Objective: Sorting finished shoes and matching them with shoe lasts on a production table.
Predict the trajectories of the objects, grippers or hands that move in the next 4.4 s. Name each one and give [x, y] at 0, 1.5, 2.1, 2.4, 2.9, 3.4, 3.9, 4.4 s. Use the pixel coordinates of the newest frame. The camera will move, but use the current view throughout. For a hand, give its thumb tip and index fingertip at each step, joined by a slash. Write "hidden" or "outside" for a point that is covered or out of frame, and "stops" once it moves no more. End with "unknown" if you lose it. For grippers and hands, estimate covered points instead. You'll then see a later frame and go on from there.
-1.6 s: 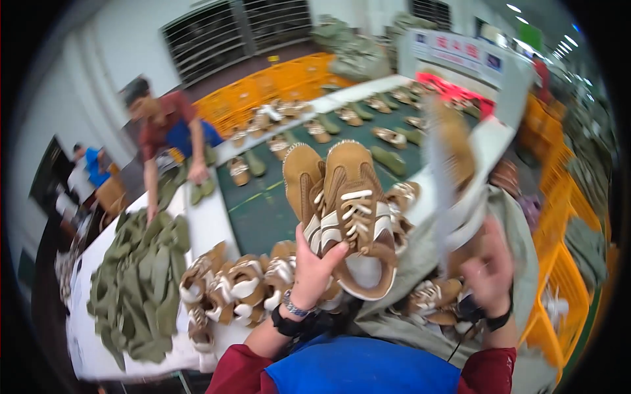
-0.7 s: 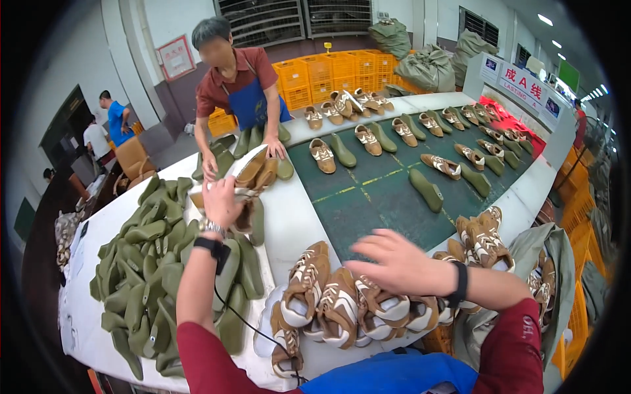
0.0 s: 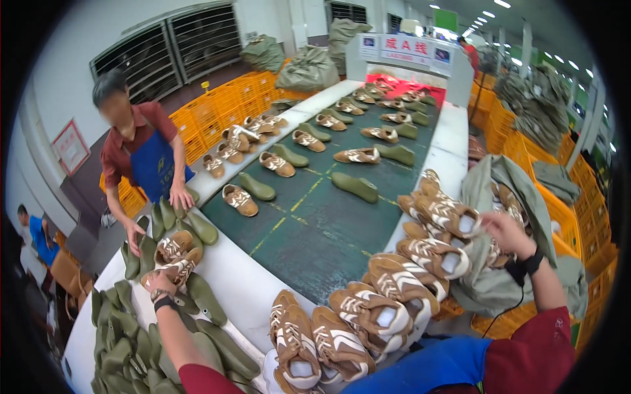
bunch of brown sneakers: [175, 258] [169, 246] stops
brown sneaker with white stripes: [294, 340] [289, 339] [296, 300] [326, 220] [339, 184] [343, 177] stops
green shoe last: [206, 298] [206, 298] [206, 298] [206, 298] [206, 298] [203, 287] [288, 233] [334, 206]
left hand: [178, 282]/[169, 267] [307, 381]/[278, 363] [215, 281]/[225, 280] [249, 309]/[242, 302] [231, 341]/[216, 332] [218, 304]/[202, 305] [302, 251]/[286, 245] [276, 330]/[255, 313]
right hand: [492, 228]/[485, 220] [311, 379]/[305, 366] [373, 289]/[336, 299] [355, 216]/[342, 221] [356, 206]/[346, 202] [300, 254]/[288, 256] [278, 239]/[292, 230] [346, 210]/[346, 207]

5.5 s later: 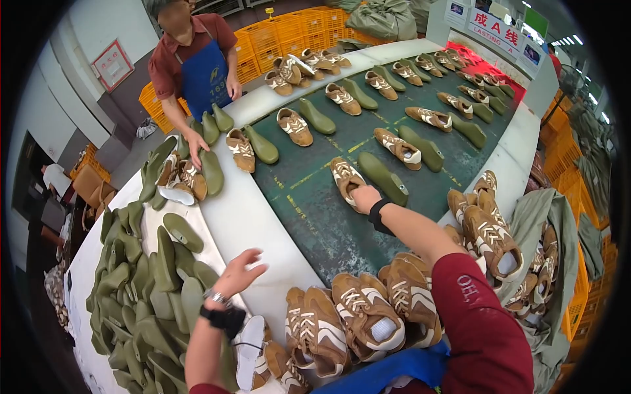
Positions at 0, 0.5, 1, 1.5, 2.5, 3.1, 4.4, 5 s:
brown sneaker with white stripes: [348, 182] [341, 173] [355, 157] stops
green shoe last: [194, 303] [192, 299] [174, 267] [301, 222] [211, 222] stops
green shoe last: hidden [217, 305] [217, 305] [210, 288] [199, 254] stops
green shoe last: hidden hidden hidden hidden hidden [196, 270] [358, 231] [363, 216]
brown sneaker with white stripes: [323, 330] [323, 330] [323, 330] [323, 330] [323, 330] [323, 330] [323, 330] [309, 328]
left hand: [265, 267]/[259, 253] [207, 309]/[178, 285] [152, 266]/[134, 241] [219, 255]/[208, 241] [193, 247]/[185, 249] [197, 277]/[182, 281] [319, 364]/[306, 345] [318, 361]/[311, 349]
right hand: [357, 198]/[357, 199] [354, 190]/[352, 189] [294, 232]/[287, 217] [321, 217]/[318, 223] [285, 258]/[279, 255] [310, 245]/[304, 243] [365, 238]/[353, 221] [564, 263]/[560, 245]

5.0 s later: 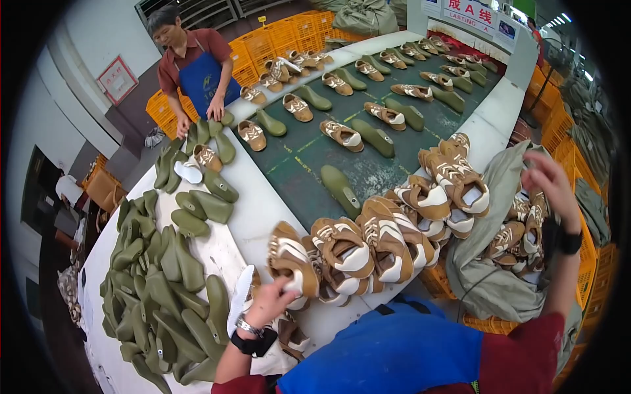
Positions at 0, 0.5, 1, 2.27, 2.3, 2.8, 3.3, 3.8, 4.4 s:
brown sneaker with white stripes: [293, 261] [284, 177] [298, 164] stops
brown sneaker with white stripes: hidden hidden hidden [509, 236] [509, 235] [412, 194] [376, 209] [405, 220] [405, 220]
brown sneaker with white stripes: hidden hidden [531, 215] [536, 224] [535, 223] [529, 159] [491, 185] stops
brown sneaker with white stripes: hidden hidden hidden hidden hidden hidden hidden [515, 238] [509, 250]
left hand: [299, 292]/[294, 281] [295, 194]/[292, 188] [287, 219]/[293, 192] [504, 252]/[503, 243] [505, 250]/[503, 242] [402, 219]/[392, 204] [355, 226]/[336, 211] [406, 232]/[385, 212] [497, 246]/[491, 235]
right hand: [532, 179]/[523, 164] [465, 293]/[470, 286] [471, 250]/[467, 252] [522, 257]/[530, 245] [521, 256]/[528, 245] [532, 199]/[534, 197] [504, 216]/[505, 199] [518, 224]/[516, 222] [517, 246]/[515, 238]

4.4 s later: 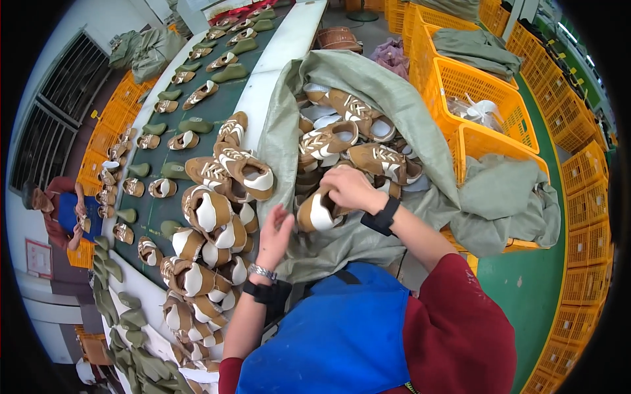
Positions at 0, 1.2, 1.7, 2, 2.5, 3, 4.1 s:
brown sneaker with white stripes: [325, 205] [186, 250] [150, 313] [184, 252] [212, 238] [148, 322] [186, 349]
left hand: [295, 220]/[290, 207] [181, 274]/[172, 254] [162, 334]/[144, 324] [196, 276]/[161, 256] [204, 256]/[189, 231] [156, 340]/[146, 330] [177, 351]/[175, 348]
right hand: [334, 192]/[326, 186] [361, 192]/[362, 192] [357, 188]/[354, 183] [204, 265]/[170, 246] [208, 209]/[198, 202] [331, 181]/[330, 175] [353, 193]/[351, 181]

